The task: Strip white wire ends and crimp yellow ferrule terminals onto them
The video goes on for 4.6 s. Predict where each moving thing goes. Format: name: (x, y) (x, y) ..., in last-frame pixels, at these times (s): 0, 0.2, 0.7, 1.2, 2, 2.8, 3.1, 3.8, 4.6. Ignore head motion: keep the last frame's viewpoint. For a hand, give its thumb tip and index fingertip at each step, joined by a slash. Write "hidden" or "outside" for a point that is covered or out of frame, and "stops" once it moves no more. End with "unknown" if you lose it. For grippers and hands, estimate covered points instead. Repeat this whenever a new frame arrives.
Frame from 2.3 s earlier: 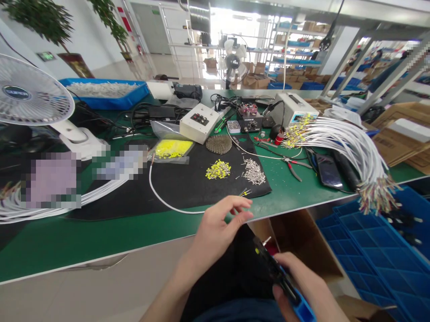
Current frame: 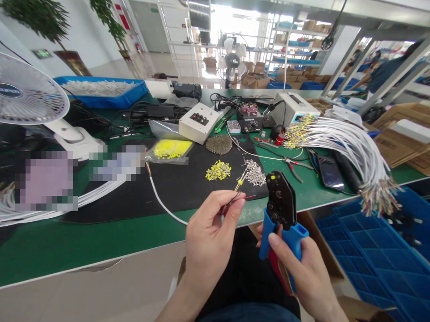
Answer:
blue-handled crimping pliers: (284, 228) (275, 237) (276, 242) (275, 242) (272, 238) (269, 241) (268, 242) (269, 246) (279, 250)
yellow ferrule terminal: (273, 176) (261, 190) (258, 193) (255, 196) hidden hidden hidden (260, 217) (258, 202)
left hand: (242, 204)/(245, 200) (245, 203)/(247, 196) (243, 206)/(245, 201) (242, 208)/(244, 203) (242, 214)/(244, 213) (245, 217)/(247, 218) (245, 221)/(249, 222) (254, 224)/(260, 223) (252, 209)/(256, 207)
right hand: (268, 235)/(263, 231) (264, 249)/(261, 242) (261, 252)/(262, 243) (261, 251)/(269, 242) (278, 249)/(269, 214) (265, 246)/(261, 223) (260, 244)/(257, 225) (252, 241)/(251, 243) (270, 254)/(258, 235)

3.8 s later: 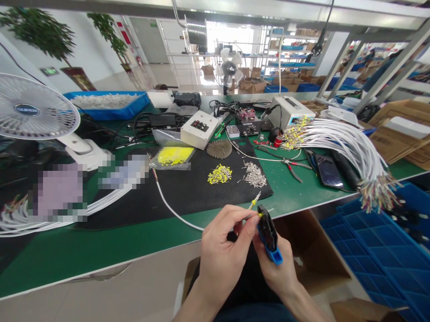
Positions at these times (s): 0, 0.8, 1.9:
blue-handled crimping pliers: (270, 243) (280, 246) (293, 254)
yellow ferrule terminal: (260, 216) (257, 201) hidden
left hand: (254, 221)/(260, 220) (252, 208)/(256, 206) (215, 182)/(216, 181)
right hand: (254, 239)/(254, 242) (270, 250)/(260, 234) (296, 274)/(271, 246)

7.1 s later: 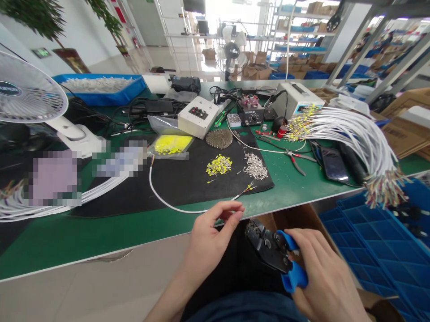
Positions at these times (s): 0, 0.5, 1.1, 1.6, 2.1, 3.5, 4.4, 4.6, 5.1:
blue-handled crimping pliers: (285, 258) (306, 240) (303, 213) (304, 213) (282, 238) (263, 222) (264, 225) stops
white multi-core cable: (183, 211) (182, 211) (199, 240) (197, 243) (182, 225) (179, 223) (177, 221) (177, 220) (174, 224)
yellow ferrule terminal: (282, 211) (297, 195) (304, 160) (308, 161) (271, 188) hidden hidden hidden (257, 196)
left hand: (240, 214)/(241, 207) (245, 190)/(246, 191) (260, 220)/(262, 218) (264, 220)/(269, 217) (252, 200)/(256, 193) (238, 200)/(241, 197) (241, 206)/(244, 200) (244, 204)/(249, 200) (252, 202)/(258, 197)
right hand: (300, 268)/(285, 235) (292, 240)/(287, 241) (273, 229)/(274, 221) (272, 221)/(274, 220) (264, 251)/(269, 235) (262, 226)/(257, 199) (261, 222)/(258, 206) (258, 223)/(256, 207) (251, 223)/(250, 227)

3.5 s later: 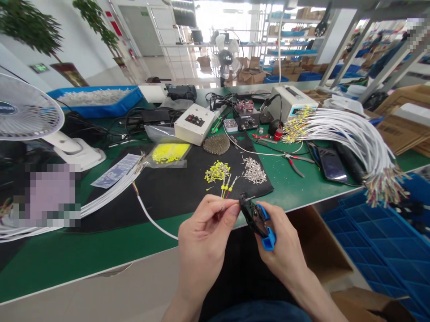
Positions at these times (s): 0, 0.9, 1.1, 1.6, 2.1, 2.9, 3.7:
blue-handled crimping pliers: (263, 229) (265, 232) (266, 230) (267, 232) (266, 242) (294, 250) (287, 280)
white multi-core cable: (176, 238) (174, 236) (173, 236) (168, 242) (166, 232) stops
left hand: (236, 209)/(239, 205) (239, 215)/(242, 209) (242, 213)/(247, 209) (250, 210)/(256, 206) (247, 203)/(252, 198) (211, 190)/(212, 186) (228, 199)/(228, 198)
right hand: (263, 232)/(256, 205) (262, 228)/(258, 212) (259, 230)/(256, 213) (251, 230)/(251, 234) (258, 243)/(248, 230) (287, 251)/(272, 236) (291, 300)/(256, 273)

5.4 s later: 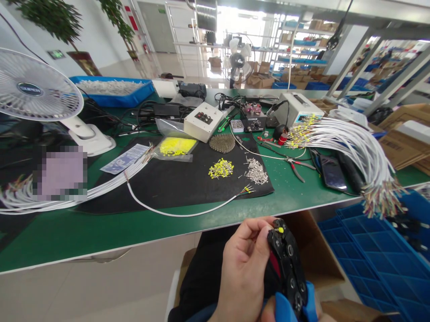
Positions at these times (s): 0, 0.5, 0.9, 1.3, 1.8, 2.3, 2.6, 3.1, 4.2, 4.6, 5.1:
blue-handled crimping pliers: hidden hidden hidden (285, 261) (291, 251) (291, 226) (278, 229) (278, 240) (275, 241) (272, 233) (272, 232)
white multi-core cable: (181, 216) (181, 216) (181, 216) (181, 216) (181, 216) (189, 209) (195, 214) (190, 210) (187, 216) (190, 217) (196, 217)
yellow ferrule terminal: (281, 230) (279, 229) (274, 225) (270, 221) (266, 218) (281, 189) (269, 190) (265, 195) (258, 200) hidden hidden
left hand: (267, 230)/(273, 233) (268, 228)/(273, 227) (264, 229)/(268, 225) (238, 211)/(234, 207) (239, 197)/(238, 192) (243, 192)/(245, 192) (248, 194)/(250, 194) (252, 202)/(258, 195) (249, 206)/(254, 201) (245, 210)/(252, 204) (243, 210)/(247, 203)

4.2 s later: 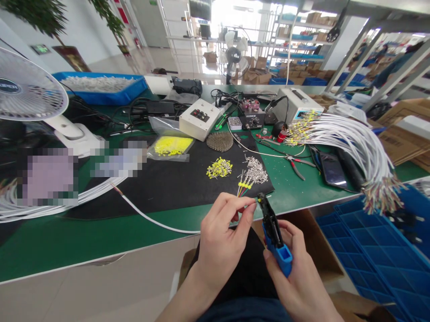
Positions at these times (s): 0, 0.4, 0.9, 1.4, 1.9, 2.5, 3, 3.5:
blue-handled crimping pliers: (277, 243) (274, 235) (274, 235) (272, 234) (270, 234) (268, 230) (267, 230) (293, 192)
white multi-core cable: (181, 231) (181, 233) (184, 232) (184, 232) (182, 234) (176, 240) (168, 238) (164, 238)
yellow ferrule terminal: (259, 200) hidden hidden hidden hidden (253, 209) (250, 201) (237, 189)
left hand: (251, 209)/(256, 204) (246, 213)/(254, 208) (244, 213)/(248, 206) (242, 213)/(243, 210) (243, 215)/(248, 208) (248, 216)/(254, 212) (244, 210)/(250, 199) (234, 200)/(237, 190)
right hand: (270, 248)/(275, 224) (276, 242)/(271, 212) (277, 237)/(271, 214) (279, 236)/(272, 215) (270, 238)/(263, 218) (259, 230)/(259, 227) (258, 230)/(255, 216) (286, 197)/(298, 182)

